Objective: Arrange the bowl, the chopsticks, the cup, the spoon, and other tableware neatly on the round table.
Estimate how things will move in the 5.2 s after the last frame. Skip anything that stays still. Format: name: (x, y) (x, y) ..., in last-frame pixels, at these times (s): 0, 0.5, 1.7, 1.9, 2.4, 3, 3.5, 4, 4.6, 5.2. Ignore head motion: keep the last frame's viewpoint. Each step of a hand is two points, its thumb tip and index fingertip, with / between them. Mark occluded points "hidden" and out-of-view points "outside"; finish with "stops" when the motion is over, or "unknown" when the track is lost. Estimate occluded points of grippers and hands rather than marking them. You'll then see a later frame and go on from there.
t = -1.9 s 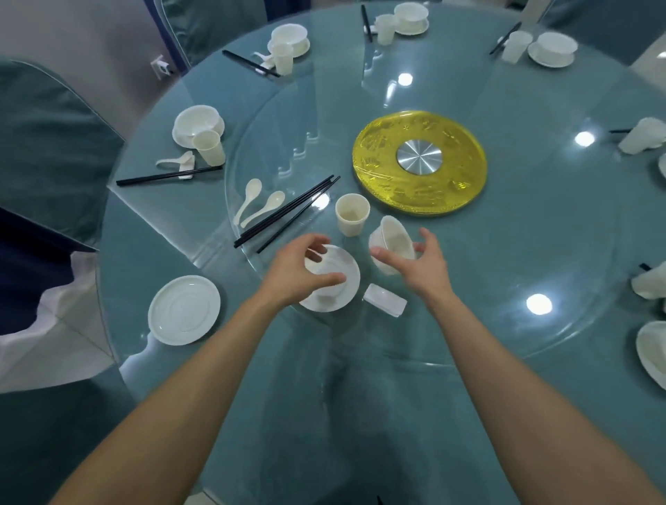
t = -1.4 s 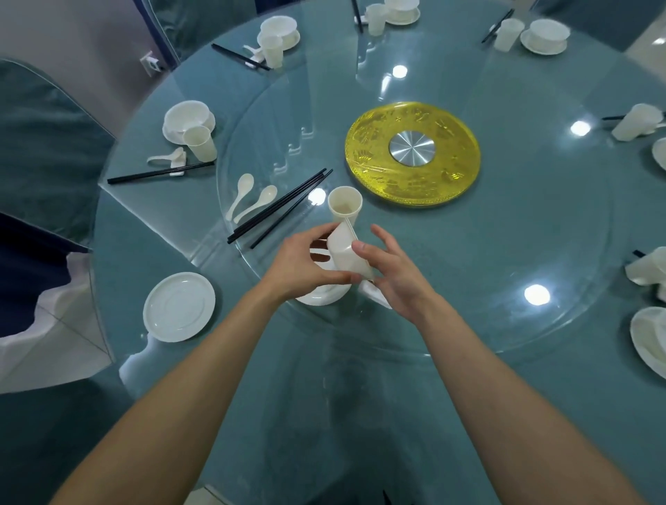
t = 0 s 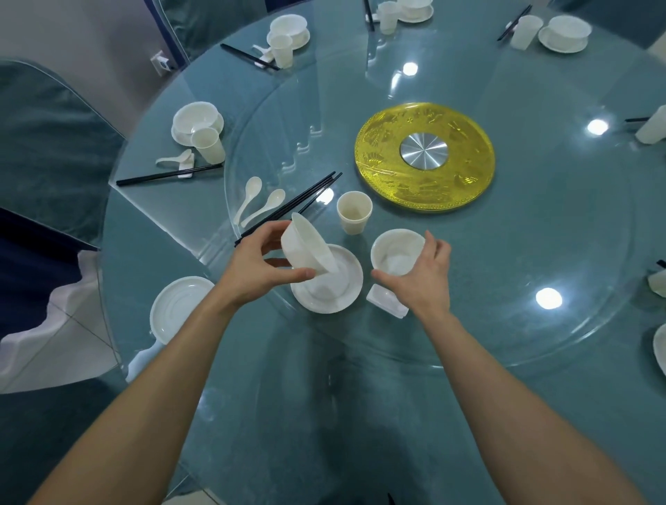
white bowl: (306, 246) (259, 262) (188, 310) stops
white chopstick rest: (386, 301) (386, 301) (386, 301) (386, 301) (395, 298) (405, 292) (406, 297) (384, 306) stops
white chopstick rest: hidden hidden hidden hidden (380, 305) (380, 305) (380, 305) (298, 341) (239, 346) (239, 345)
left hand: (315, 271)/(297, 224) (268, 295)/(234, 244) (237, 302)/(212, 250) (255, 297)/(234, 245) (274, 299)/(261, 241) (270, 299)/(264, 245) (290, 298)/(290, 245) (267, 298)/(274, 271) (236, 264)/(239, 255) (261, 240)/(252, 243)
right hand: (372, 273)/(428, 234) (298, 265)/(289, 278) (295, 295)/(305, 286) (343, 304)/(348, 295) (396, 305)/(409, 300) (417, 306)/(418, 293) (406, 305)/(419, 304) (306, 343)/(319, 346) (253, 340)/(263, 342) (284, 304)/(282, 308)

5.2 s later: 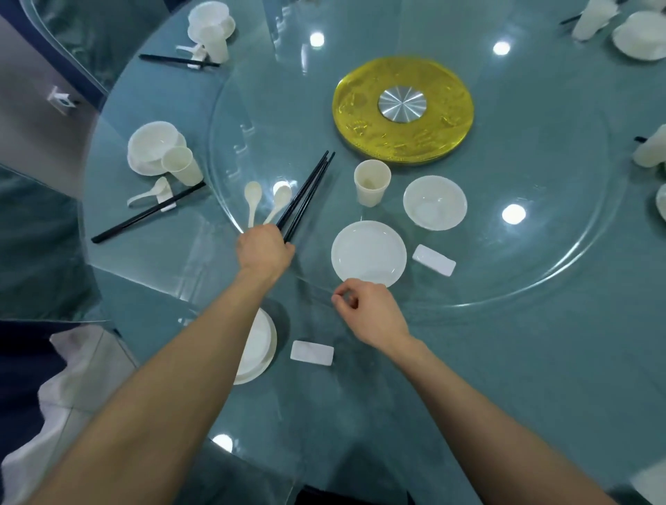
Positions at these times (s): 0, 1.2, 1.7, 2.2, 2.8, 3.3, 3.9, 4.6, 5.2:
pair of black chopsticks: (300, 198) (322, 337) (315, 379) (316, 374) (314, 384) stops
white soup spoon: (279, 202) (279, 202) (279, 202) (279, 202) (279, 202) (279, 201) (275, 245) (298, 356) (297, 367)
left hand: (283, 244)/(274, 251) (311, 394)/(305, 384) (304, 431)/(296, 433) (304, 429)/(291, 419) (290, 337)/(286, 340) (265, 223)/(264, 223) (269, 277)/(265, 275) (285, 387)/(287, 392) (299, 336)/(290, 335)
right hand: (339, 295)/(337, 300) (320, 341)/(322, 351) (337, 365)/(344, 345) (329, 366)/(333, 348) (337, 333)/(336, 310) (335, 287)/(335, 270) (351, 299)/(351, 284) (347, 326)/(351, 312) (353, 241)/(363, 224)

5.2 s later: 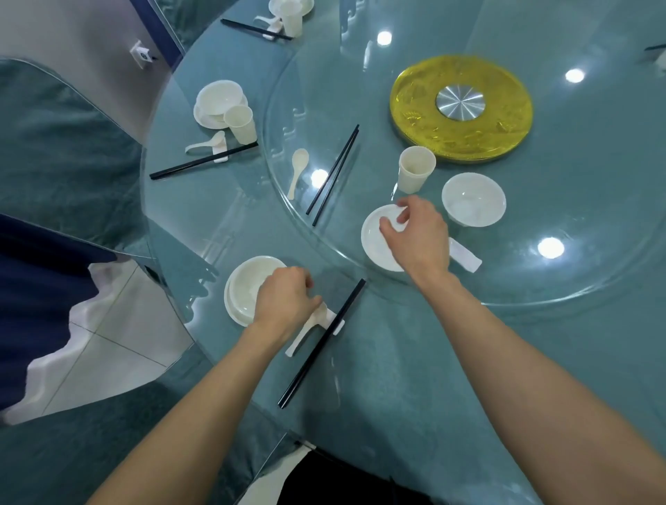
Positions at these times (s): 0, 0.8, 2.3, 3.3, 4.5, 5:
white cup: (414, 174) (367, 172) (331, 277) stops
white cup: (417, 162) (380, 167) (400, 175) stops
left hand: (316, 297)/(308, 294) (384, 192)/(375, 160) (344, 304)/(332, 249) (434, 406)/(409, 349) outside outside
right hand: (386, 218)/(398, 205) (372, 164)/(383, 169) (431, 196)/(459, 181) (607, 502)/(650, 423) outside outside

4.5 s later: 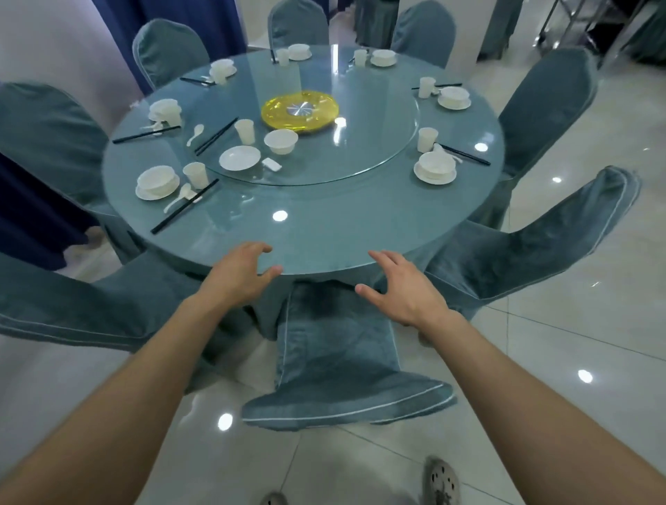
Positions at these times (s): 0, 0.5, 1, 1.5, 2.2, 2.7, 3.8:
chair with teal cover: (341, 370) (341, 370) (341, 370) (335, 367) (315, 359) (325, 360) (325, 360)
left hand: (280, 267)/(267, 248) (370, 261)/(348, 251) (330, 309)/(322, 295) (292, 413)/(303, 399) (258, 386)/(277, 368) (317, 326)/(293, 307) (289, 214)/(268, 205)
right hand: (358, 283)/(375, 247) (448, 261)/(446, 230) (416, 306)/(408, 271) (399, 408)/(374, 398) (360, 381)/(339, 375) (351, 322)/(351, 296) (309, 181)/(307, 170)

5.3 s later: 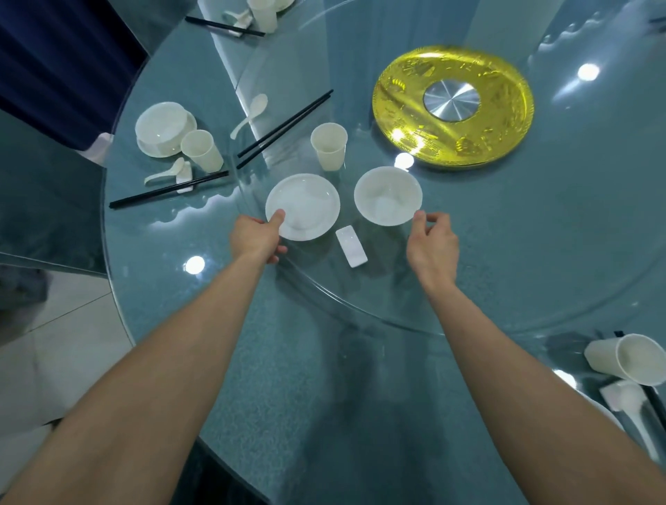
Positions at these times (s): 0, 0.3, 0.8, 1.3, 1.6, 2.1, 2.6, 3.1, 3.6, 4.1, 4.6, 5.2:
white bowl: (388, 196) (401, 202) (357, 213) (252, 305) (247, 320) stops
white chopstick rest: (352, 246) (352, 246) (352, 246) (352, 246) (352, 246) (396, 273) (345, 314) (313, 353) (317, 348) stops
pair of black chopsticks: (284, 129) (284, 129) (284, 129) (284, 129) (284, 129) (284, 129) (284, 129) (284, 129) (284, 129) (302, 161) (307, 177) (311, 229)
small white plate: (303, 206) (312, 219) (268, 279) (248, 329) stops
left hand: (281, 211)/(272, 231) (284, 236)/(278, 238) (239, 289)/(231, 288) (214, 323)/(211, 329) (198, 315)/(198, 320) (232, 263)/(233, 271) (231, 274)/(232, 278) (227, 288)/(229, 293) (249, 244)/(249, 246) (275, 204)/(264, 190) (280, 220)/(274, 226) (281, 273)/(279, 287)
right hand: (424, 212)/(427, 220) (433, 213)/(436, 222) (390, 226)/(388, 226) (291, 301)/(289, 308) (282, 309)/(289, 309) (397, 277)/(417, 258) (350, 316)/(360, 307) (315, 350)/(329, 336) (318, 252)/(325, 224) (329, 264)/(338, 238) (344, 273)/(352, 247) (341, 269)/(342, 264)

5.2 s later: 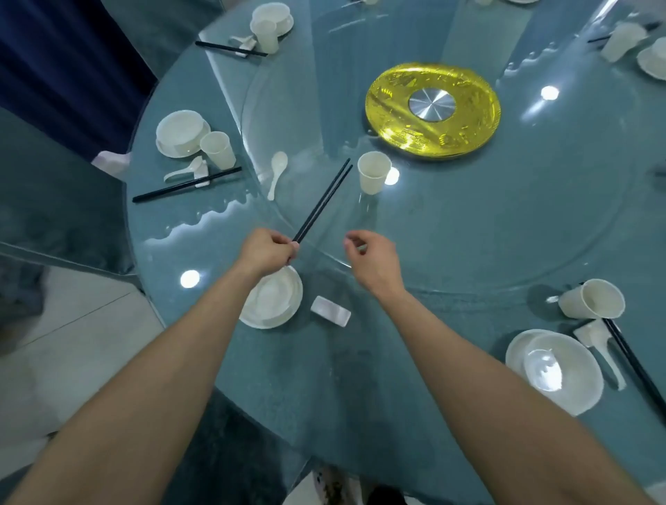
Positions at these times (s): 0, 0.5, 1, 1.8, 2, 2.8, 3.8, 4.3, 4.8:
pair of black chopsticks: (321, 206) (335, 298) (330, 339) (329, 335) (330, 334) (325, 352) stops
white cup: (374, 172) (374, 172) (374, 172) (374, 172) (374, 172) (374, 172) (354, 215) (328, 270) (327, 273)
left hand: (295, 246)/(294, 258) (311, 353)/(302, 350) (313, 395)/(302, 390) (301, 395)/(299, 382) (304, 395)/(298, 381) (316, 235)/(311, 234) (283, 249)/(280, 250) (269, 277)/(264, 276) (276, 260)/(272, 260)
right hand: (348, 239)/(348, 238) (337, 296)/(334, 304) (334, 342)/(331, 350) (352, 339)/(345, 349) (359, 331)/(351, 342) (371, 220)/(386, 215) (340, 224)/(366, 203) (315, 281)/(340, 257) (309, 260)/(353, 242)

